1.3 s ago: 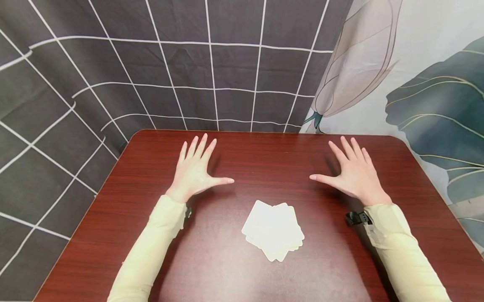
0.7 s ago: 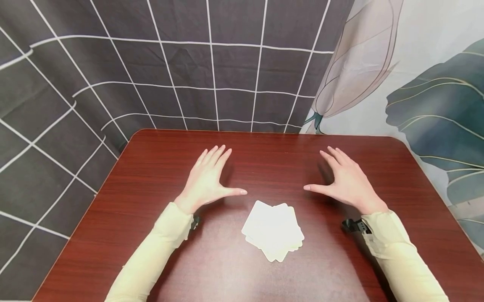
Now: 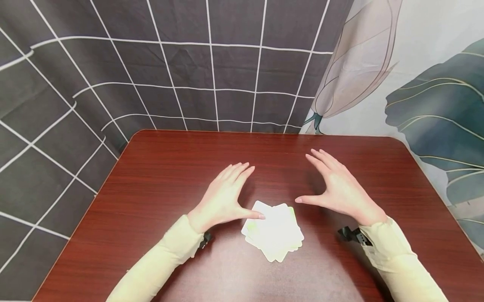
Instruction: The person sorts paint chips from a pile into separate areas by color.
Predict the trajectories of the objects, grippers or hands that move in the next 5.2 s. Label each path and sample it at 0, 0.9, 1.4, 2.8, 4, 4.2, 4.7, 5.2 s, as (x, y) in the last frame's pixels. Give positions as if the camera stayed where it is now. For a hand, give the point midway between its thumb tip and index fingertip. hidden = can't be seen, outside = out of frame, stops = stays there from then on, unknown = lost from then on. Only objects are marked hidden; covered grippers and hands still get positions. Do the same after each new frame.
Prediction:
pale pink paint chip: (278, 226) (278, 226) (278, 228) (274, 172) (279, 169) stops
left hand: (261, 192) (275, 225) (273, 231) (268, 172) (271, 170) (270, 178) (269, 203) (266, 221)
right hand: (306, 178) (291, 216) (289, 229) (283, 172) (294, 167) (297, 171) (297, 190) (295, 210)

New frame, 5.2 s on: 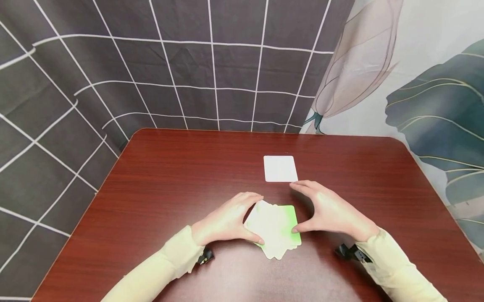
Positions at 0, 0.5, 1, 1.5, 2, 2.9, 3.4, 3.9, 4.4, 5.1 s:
green paint chip: (281, 226) (280, 225) (276, 223) (269, 211) (251, 188) (236, 168) (235, 168) stops
left hand: (266, 220) (270, 229) (270, 226) (261, 212) (243, 188) (230, 168) (230, 167) (239, 161) (254, 180) (269, 220)
right hand: (295, 209) (293, 226) (293, 226) (285, 212) (265, 190) (248, 169) (248, 168) (253, 156) (275, 162) (289, 192)

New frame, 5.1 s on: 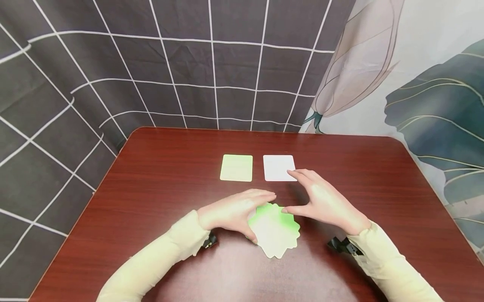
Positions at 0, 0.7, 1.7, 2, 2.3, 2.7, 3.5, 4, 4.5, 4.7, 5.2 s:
green paint chip: (275, 227) (273, 218) (256, 183) (246, 167) (239, 158) (236, 163) (235, 166) stops
left hand: (270, 220) (270, 214) (254, 182) (245, 166) (237, 158) (234, 162) (234, 166) (241, 167) (257, 188) (262, 196) (270, 219)
right hand: (289, 191) (285, 220) (274, 184) (265, 168) (255, 159) (250, 164) (249, 167) (259, 157) (279, 162) (284, 172) (289, 198)

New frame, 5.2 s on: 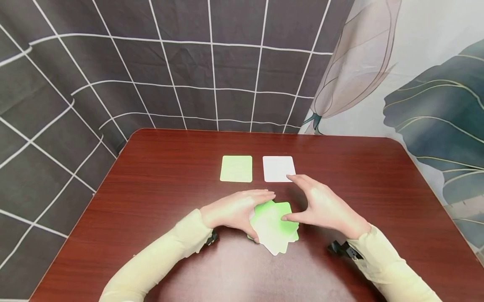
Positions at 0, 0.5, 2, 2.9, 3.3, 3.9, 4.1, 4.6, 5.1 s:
green paint chip: (274, 226) (275, 223) (275, 222) (282, 188) (280, 167) (250, 152) (242, 154) (236, 165) (236, 168)
left hand: (270, 220) (271, 223) (271, 220) (275, 188) (273, 167) (244, 152) (236, 155) (230, 165) (230, 167)
right hand: (288, 198) (287, 215) (291, 227) (297, 190) (294, 168) (265, 153) (256, 154) (248, 165) (247, 168)

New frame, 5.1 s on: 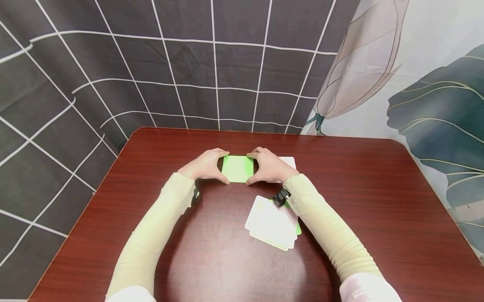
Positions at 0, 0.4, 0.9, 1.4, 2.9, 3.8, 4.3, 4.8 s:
pale pink paint chip: (275, 224) (275, 224) (275, 224) (275, 224) (275, 224) (279, 223) (283, 206) (286, 172)
left hand: (231, 167) (232, 166) (239, 163) (247, 167) (273, 220) (274, 220) (276, 204) (281, 172)
right hand: (249, 168) (248, 167) (255, 160) (263, 163) (290, 213) (293, 227) (298, 209) (302, 174)

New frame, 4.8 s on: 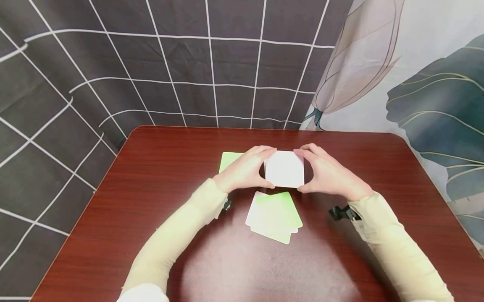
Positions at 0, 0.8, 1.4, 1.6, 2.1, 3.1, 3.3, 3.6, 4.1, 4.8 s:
green paint chip: (280, 213) (280, 213) (280, 213) (280, 213) (280, 213) (280, 213) (279, 216) (280, 216) (280, 218) (273, 206)
left hand: (279, 168) (276, 164) (276, 164) (277, 162) (279, 172) (275, 215) (274, 218) (275, 218) (275, 217) (267, 206)
right hand: (300, 170) (294, 164) (293, 163) (294, 161) (295, 168) (291, 208) (289, 211) (289, 214) (290, 218) (284, 206)

